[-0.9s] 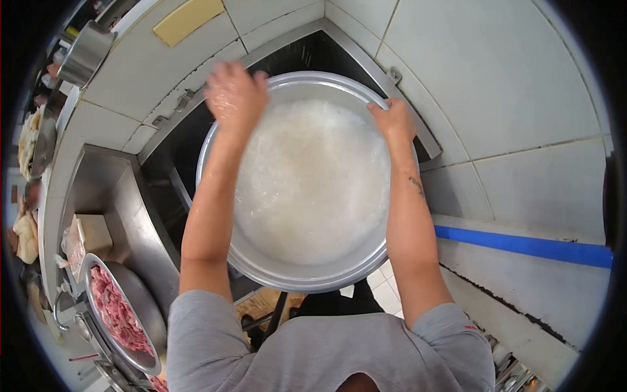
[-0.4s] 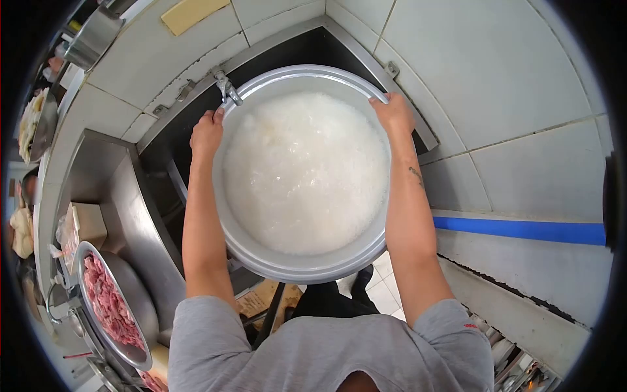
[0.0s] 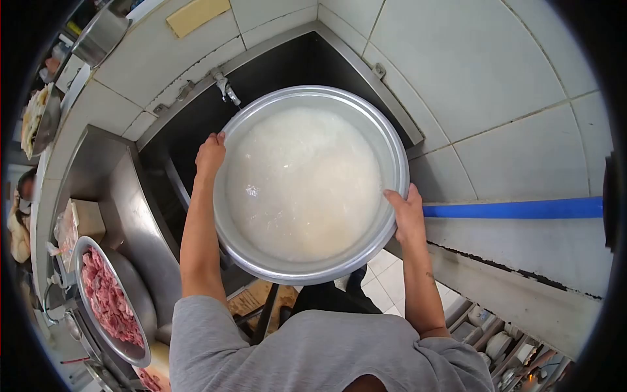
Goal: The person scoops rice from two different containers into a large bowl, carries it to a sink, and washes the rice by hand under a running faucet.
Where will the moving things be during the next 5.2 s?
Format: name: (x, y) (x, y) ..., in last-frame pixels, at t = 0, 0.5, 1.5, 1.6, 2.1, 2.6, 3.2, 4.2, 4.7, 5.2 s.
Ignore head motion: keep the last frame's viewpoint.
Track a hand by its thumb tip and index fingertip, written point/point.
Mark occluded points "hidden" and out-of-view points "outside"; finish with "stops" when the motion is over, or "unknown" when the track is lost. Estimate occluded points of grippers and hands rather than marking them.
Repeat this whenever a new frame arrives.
large metal bowl of rice: (309, 184) (305, 187) (303, 195) (303, 198) (309, 212) (309, 208) (309, 204) (302, 163) (302, 162) (297, 160)
chrome faucet lever handle: (223, 87) (223, 87) (223, 87) (223, 87) (223, 87) (223, 87) (223, 87) (223, 87) (223, 84) (232, 75)
left hand: (221, 131)/(217, 136) (224, 136)/(220, 140) (224, 153)/(221, 152) (224, 157)/(222, 154) (231, 163)/(230, 160) (232, 160)/(230, 159) (231, 159)/(229, 159) (205, 119)/(202, 125) (236, 101)/(232, 100) (309, 140)/(291, 126)
right hand: (390, 187)/(395, 179) (381, 185)/(385, 174) (373, 191)/(376, 176) (374, 197)/(378, 182) (394, 211)/(396, 193) (395, 202)/(394, 186) (395, 194)/(394, 176) (378, 138)/(393, 130) (360, 94)/(375, 110) (359, 93)/(377, 108)

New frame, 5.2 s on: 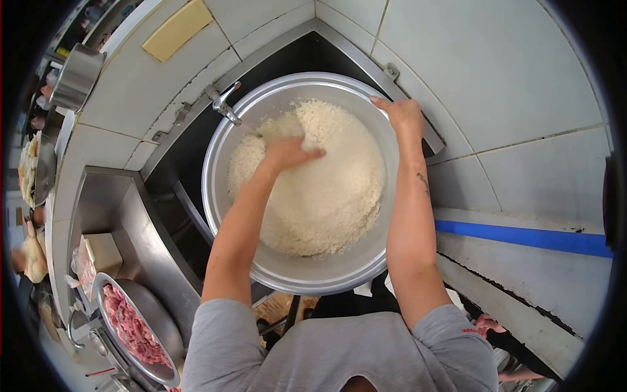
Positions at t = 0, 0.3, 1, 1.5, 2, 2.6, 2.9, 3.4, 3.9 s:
left hand: (321, 156)/(300, 140) (344, 151)/(337, 137) (327, 230)/(329, 190) (317, 145)/(303, 137) (293, 179)/(281, 179) (334, 156)/(330, 132) (317, 168)/(303, 159) (317, 111)/(326, 114) (331, 240)/(351, 213)
right hand: (372, 102)/(392, 118) (375, 101)/(393, 108) (373, 104)/(389, 100) stops

